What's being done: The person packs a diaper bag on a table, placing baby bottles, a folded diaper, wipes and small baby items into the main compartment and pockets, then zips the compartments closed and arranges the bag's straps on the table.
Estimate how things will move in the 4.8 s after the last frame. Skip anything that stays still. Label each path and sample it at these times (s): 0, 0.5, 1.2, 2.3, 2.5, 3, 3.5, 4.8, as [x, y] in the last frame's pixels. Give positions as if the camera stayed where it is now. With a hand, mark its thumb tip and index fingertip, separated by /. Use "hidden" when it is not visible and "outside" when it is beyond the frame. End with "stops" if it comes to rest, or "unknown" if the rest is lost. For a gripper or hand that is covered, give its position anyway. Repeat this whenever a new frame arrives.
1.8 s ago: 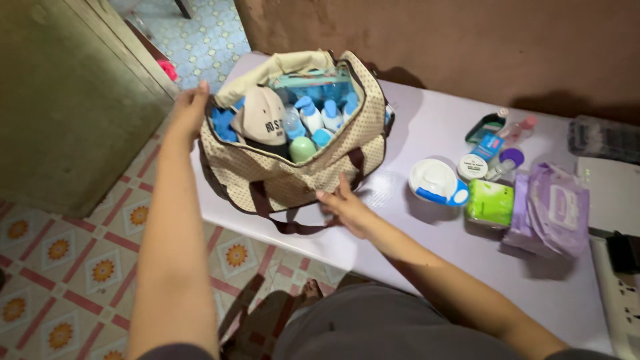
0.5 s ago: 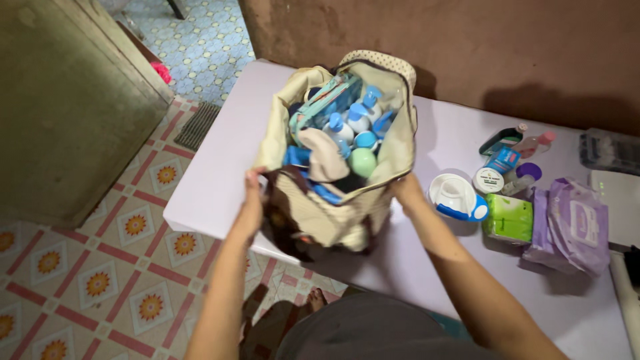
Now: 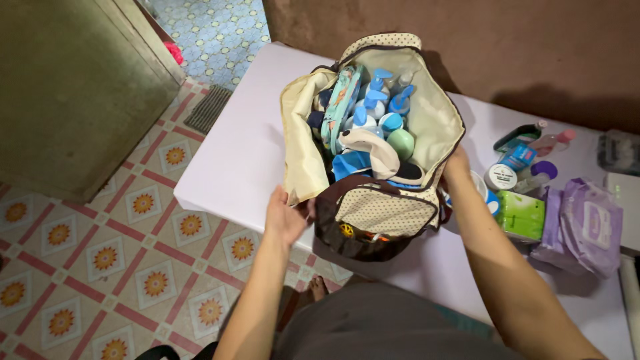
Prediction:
cream polka-dot diaper bag: [372, 150] [367, 155] [376, 150] [358, 151] [354, 148] [359, 145] [357, 145] [355, 133]
left hand: [279, 187]/[299, 183] [265, 143]/[249, 117] [309, 153]/[306, 152] [288, 133]/[289, 122] [286, 132]/[282, 126] [288, 131]/[281, 123] [294, 135]/[286, 121] [215, 126]/[224, 127]
right hand: [441, 137]/[434, 132] [348, 155]/[339, 114] [337, 115]/[339, 86] [327, 121]/[332, 93] [325, 126]/[339, 85] [318, 125]/[320, 101] [319, 126]/[324, 97] [291, 208]/[285, 185]

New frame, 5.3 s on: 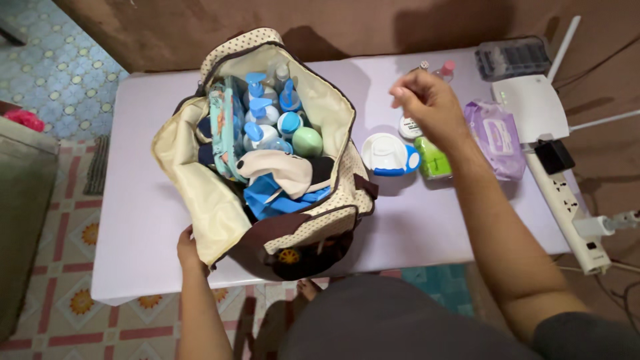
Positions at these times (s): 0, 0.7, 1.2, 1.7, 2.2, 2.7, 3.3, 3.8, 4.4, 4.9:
cream polka-dot diaper bag: [275, 155] [288, 161] [288, 161] [288, 161] [288, 161] [288, 161] [286, 166] [276, 167] stops
white and blue baby bowl: [388, 156] [392, 151] [424, 101] [417, 62] [306, 96] [299, 124] [316, 112] [295, 94] [303, 92] [310, 103]
left hand: [203, 231]/[199, 228] [139, 180]/[121, 168] [270, 135]/[267, 123] [393, 84]/[371, 51] [286, 101]/[276, 76] [279, 130]/[283, 102] [288, 111]/[299, 93] [275, 110]/[285, 83] [283, 101]/[287, 90] [305, 119]/[304, 115]
right hand: [396, 95]/[394, 96] [394, 138]/[390, 134] [439, 89]/[433, 78] [423, 55]/[415, 42] [324, 87]/[323, 70] [313, 96]/[312, 80] [346, 91]/[352, 88] [326, 88]/[322, 63] [319, 93]/[315, 56] [314, 123]/[308, 78]

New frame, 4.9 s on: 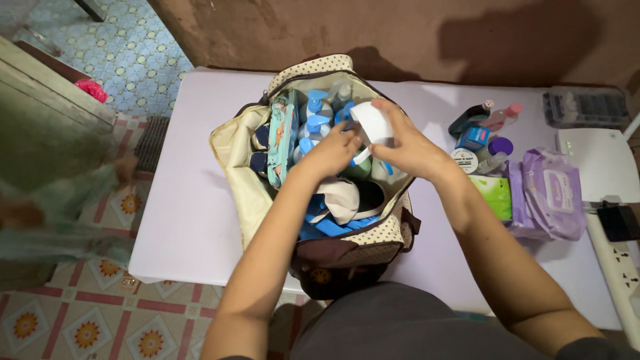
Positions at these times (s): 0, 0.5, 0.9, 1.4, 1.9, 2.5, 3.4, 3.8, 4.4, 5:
cream polka-dot diaper bag: [322, 180] [322, 180] [322, 180] [322, 180] [322, 180] [322, 181] [334, 169] stops
white and blue baby bowl: [371, 128] [355, 140] [353, 145] [355, 147] [366, 149] [370, 153] [370, 155] [361, 150] stops
purple wet wipes pack: [554, 192] [554, 192] [554, 192] [554, 192] [554, 192] [554, 192] [554, 192] [554, 192] [554, 192] [570, 187]
left hand: [359, 140]/[359, 134] [341, 134]/[339, 120] [339, 144]/[342, 128] [341, 147]/[343, 131] [365, 154]/[358, 124] [375, 172]/[372, 131] [394, 145]/[391, 103] [519, 210]/[521, 204] [496, 222]/[495, 217] [366, 173]/[362, 161]
right hand: [373, 151]/[375, 103] [359, 168]/[358, 120] [360, 179]/[361, 127] [361, 184]/[363, 133] [387, 131]/[400, 114] [383, 125]/[390, 122] [428, 121]/[430, 122] [497, 164]/[497, 165] [514, 157]/[520, 143] [506, 158]/[513, 143]

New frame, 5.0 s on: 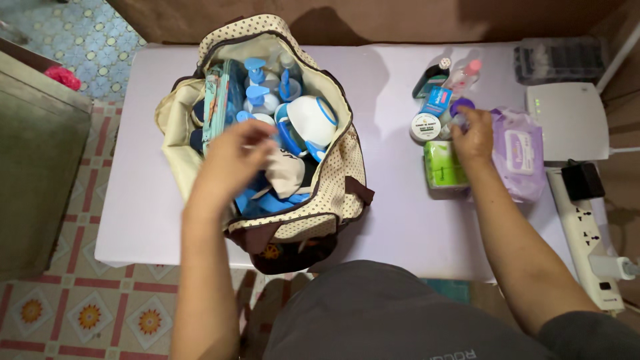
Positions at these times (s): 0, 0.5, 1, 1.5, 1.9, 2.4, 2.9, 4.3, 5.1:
cream polka-dot diaper bag: [270, 148] [269, 142] [272, 146] [271, 148] [267, 148] [251, 148] [252, 151] [254, 149] [261, 155]
left hand: [273, 145]/[272, 133] [165, 154]/[192, 156] [179, 178]/[218, 187] [205, 188]/[234, 200] [101, 200]/[121, 179] [77, 180]/[61, 141] [130, 149]/[111, 108] [158, 114]/[149, 90] [175, 235]/[178, 229]
right hand: [454, 126]/[460, 109] [393, 113]/[395, 106] [353, 111]/[350, 108] [329, 108]/[335, 89] [338, 111]/[332, 105] [353, 104]/[336, 98] [345, 102]/[322, 102] [344, 98]/[339, 84] [464, 66]/[465, 55]

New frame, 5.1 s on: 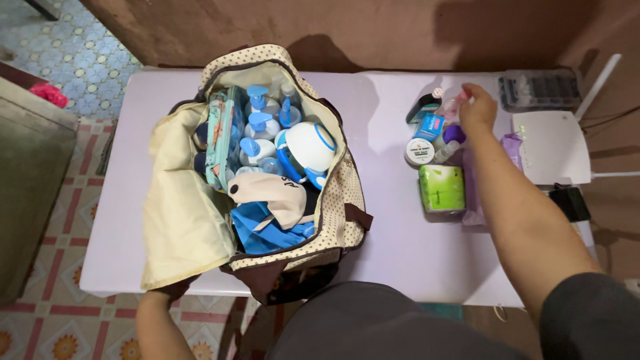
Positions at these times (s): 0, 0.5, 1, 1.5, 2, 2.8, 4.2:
cream polka-dot diaper bag: [265, 175] [267, 173] [273, 173] [277, 169] [275, 169] [277, 169] [268, 168]
clear bottle with pink cap: [456, 103] [471, 96] [371, 43] [150, 193] [172, 222] [180, 220] hidden
left hand: [175, 258]/[178, 250] [174, 273]/[178, 268] [137, 231]/[138, 234] [203, 215]/[182, 209] [197, 217]/[167, 197] [217, 231]/[218, 203] [185, 223]/[179, 220]
right hand: [463, 95]/[464, 85] [490, 89]/[492, 80] [419, 20]/[420, 15] [181, 164]/[160, 159] [191, 201]/[179, 203] [196, 204]/[184, 212] [220, 190]/[218, 190]

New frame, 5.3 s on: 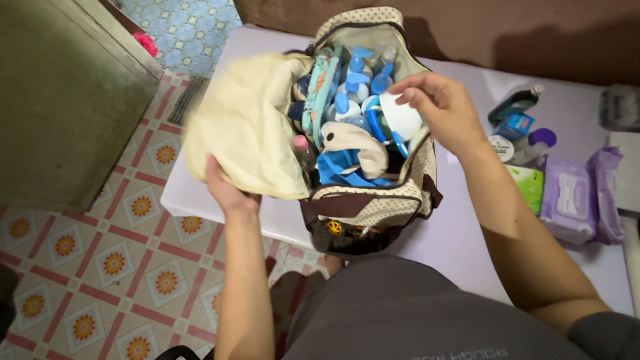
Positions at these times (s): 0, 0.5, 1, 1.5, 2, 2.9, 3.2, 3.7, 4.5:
cream polka-dot diaper bag: [345, 135] [374, 136] [375, 125] [363, 135] [363, 136] [368, 143] [368, 132] [356, 135] [363, 130]
left hand: [211, 158]/[230, 138] [375, 139]/[368, 111] [407, 182]/[399, 163] [307, 193]/[304, 187] [322, 203]/[318, 198] [307, 82]/[301, 67] [335, 55]/[318, 29] [336, 89]/[325, 54] [306, 59]/[303, 49]
right hand: [407, 93]/[397, 89] [441, 111]/[432, 108] [440, 125]/[443, 103] [408, 151]/[401, 141] [378, 149]/[368, 139] [385, 69]/[378, 63] [380, 3]/[371, 1] [315, 48]/[315, 45] [314, 45]/[317, 42]

